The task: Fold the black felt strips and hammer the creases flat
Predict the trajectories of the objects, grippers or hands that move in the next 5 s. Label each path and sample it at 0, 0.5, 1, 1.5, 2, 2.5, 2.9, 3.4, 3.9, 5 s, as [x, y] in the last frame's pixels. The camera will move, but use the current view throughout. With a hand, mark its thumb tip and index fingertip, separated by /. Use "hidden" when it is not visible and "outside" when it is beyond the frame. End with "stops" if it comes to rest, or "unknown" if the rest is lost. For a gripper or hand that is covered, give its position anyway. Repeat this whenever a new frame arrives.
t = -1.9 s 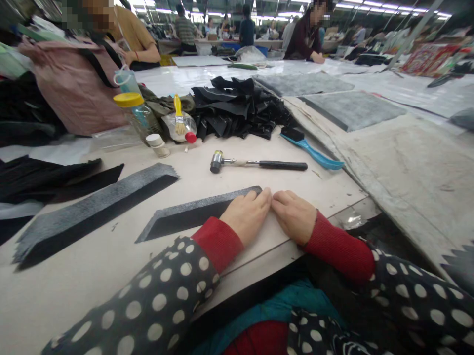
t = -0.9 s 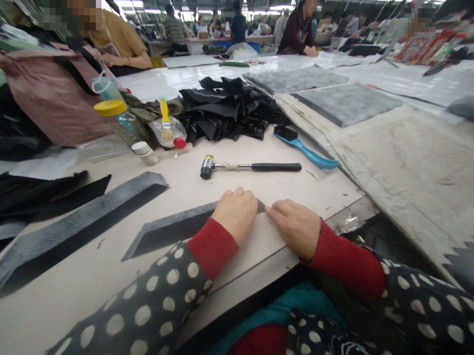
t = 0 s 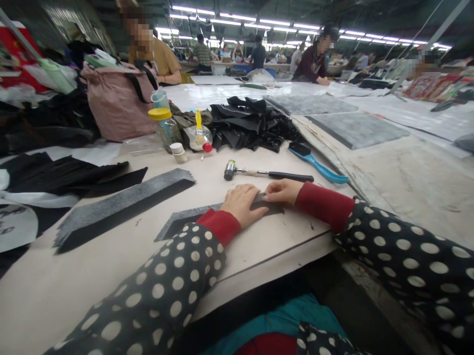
black felt strip with folded edges: [220, 214] [230, 208] [230, 210] [230, 208] [235, 209] [234, 210] stops
left hand: [266, 210]/[261, 195] [254, 196]/[258, 193] [255, 196]/[260, 196] [254, 199]/[260, 200] [237, 196]/[246, 196] [240, 201]/[245, 203] [226, 201]/[233, 199] [222, 203]/[231, 204] [209, 206]/[220, 206] [192, 211]/[205, 212]
right hand: [262, 199]/[267, 198] [273, 194]/[266, 190] [273, 193]/[265, 194] [266, 199]/[264, 199] [259, 200]/[261, 198] [250, 204]/[251, 204] [245, 204]/[248, 202] [236, 207]/[240, 207] [236, 207]/[223, 204] [211, 213]/[210, 216]

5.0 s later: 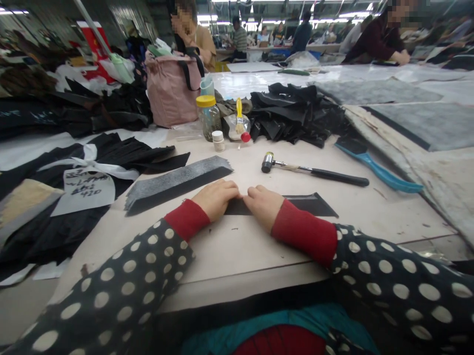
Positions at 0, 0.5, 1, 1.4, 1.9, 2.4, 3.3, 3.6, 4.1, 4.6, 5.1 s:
black felt strip with folded edges: [270, 205] [265, 205] [289, 257] [288, 250] [289, 251] [289, 251] [291, 255] [291, 256] [292, 257] [291, 256] [291, 261]
left hand: [231, 198]/[241, 201] [237, 206]/[240, 196] [249, 199]/[253, 179] [241, 193]/[245, 189] [235, 191]/[244, 193] [228, 188]/[236, 190] [250, 198]/[256, 192] [250, 197]/[257, 194] [252, 198]/[257, 198] [252, 198]/[259, 196] [251, 198]/[257, 193]
right hand: [249, 203]/[246, 205] [288, 204]/[283, 201] [271, 202]/[267, 196] [255, 194]/[249, 190] [254, 193]/[248, 192] [251, 195]/[251, 196] [263, 189]/[258, 190] [267, 191]/[259, 194] [277, 192]/[263, 191] [270, 200]/[259, 196] [259, 208]/[262, 202]

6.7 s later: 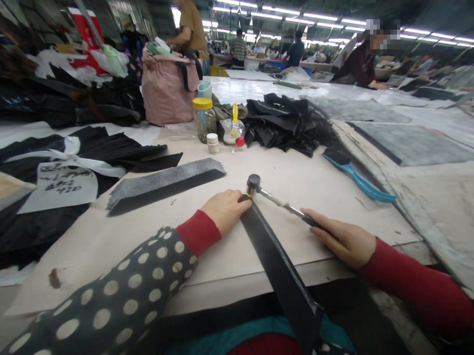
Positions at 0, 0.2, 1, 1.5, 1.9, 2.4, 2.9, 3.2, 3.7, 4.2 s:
black felt strip with folded edges: [276, 262] [276, 262] [277, 262] [266, 231] [255, 214] [254, 213] [253, 211] [252, 212] [253, 212] [251, 207]
black-handled mallet: [302, 216] [317, 201] [316, 226] [343, 212] [333, 216] [319, 221] [304, 207] [284, 217] [316, 234] [358, 213]
left hand: [245, 207]/[250, 205] [245, 208]/[250, 205] [246, 207]/[243, 202] [230, 198]/[225, 194] [247, 207]/[246, 202] [245, 209]/[242, 203] [237, 205]/[229, 194] stops
right hand: [318, 229]/[303, 210] [323, 226]/[311, 200] [340, 243]/[321, 222] [360, 242]/[342, 217] unknown

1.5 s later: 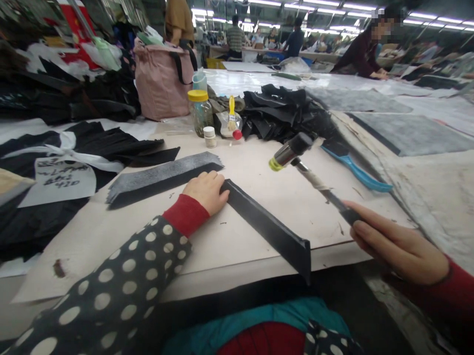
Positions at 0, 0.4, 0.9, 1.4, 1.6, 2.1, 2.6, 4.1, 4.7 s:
black felt strip with folded edges: [263, 223] [252, 206] [251, 206] [250, 204] [249, 205] [250, 205] [248, 200] stops
black-handled mallet: [337, 202] [326, 206] [314, 211] [298, 198] [279, 208] [311, 224] [351, 202] [318, 189] [318, 189]
left hand: [227, 191]/[222, 188] [244, 200]/[243, 196] [242, 202]/[239, 197] [235, 199]/[226, 188] [235, 199]/[225, 188] [235, 199]/[226, 188] [235, 198]/[226, 188] [282, 201]/[283, 199] [280, 200]/[280, 205]

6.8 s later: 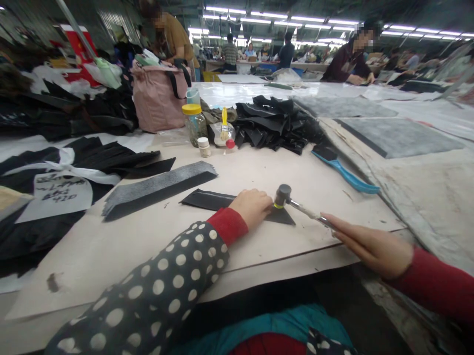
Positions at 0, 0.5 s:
black-handled mallet: [327, 224] [303, 187]
left hand: [269, 211]/[267, 210] [269, 211]/[260, 202]
right hand: [346, 234]/[328, 210] [303, 191]/[298, 182]

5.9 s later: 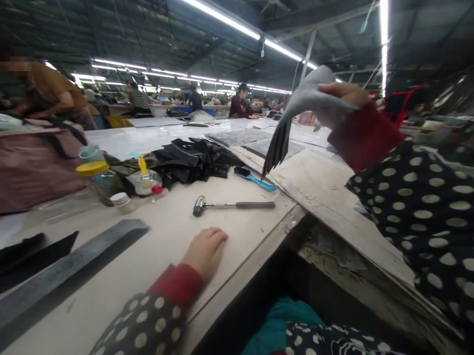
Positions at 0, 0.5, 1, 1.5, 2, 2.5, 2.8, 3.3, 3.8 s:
wide stack of gray-black felt strips: [298, 106] [253, 161] [237, 181] stops
flat gray-black felt strip: hidden hidden hidden [235, 191] [155, 155] [114, 143] [181, 278] [194, 269] [194, 269]
left hand: [223, 241]/[228, 239] [221, 241]/[229, 239] [259, 207]/[259, 198] [257, 189]/[260, 189] [137, 142]/[139, 142] [148, 176]/[148, 171] [227, 250]/[227, 252] [231, 263]/[232, 261] [128, 250]/[127, 247]

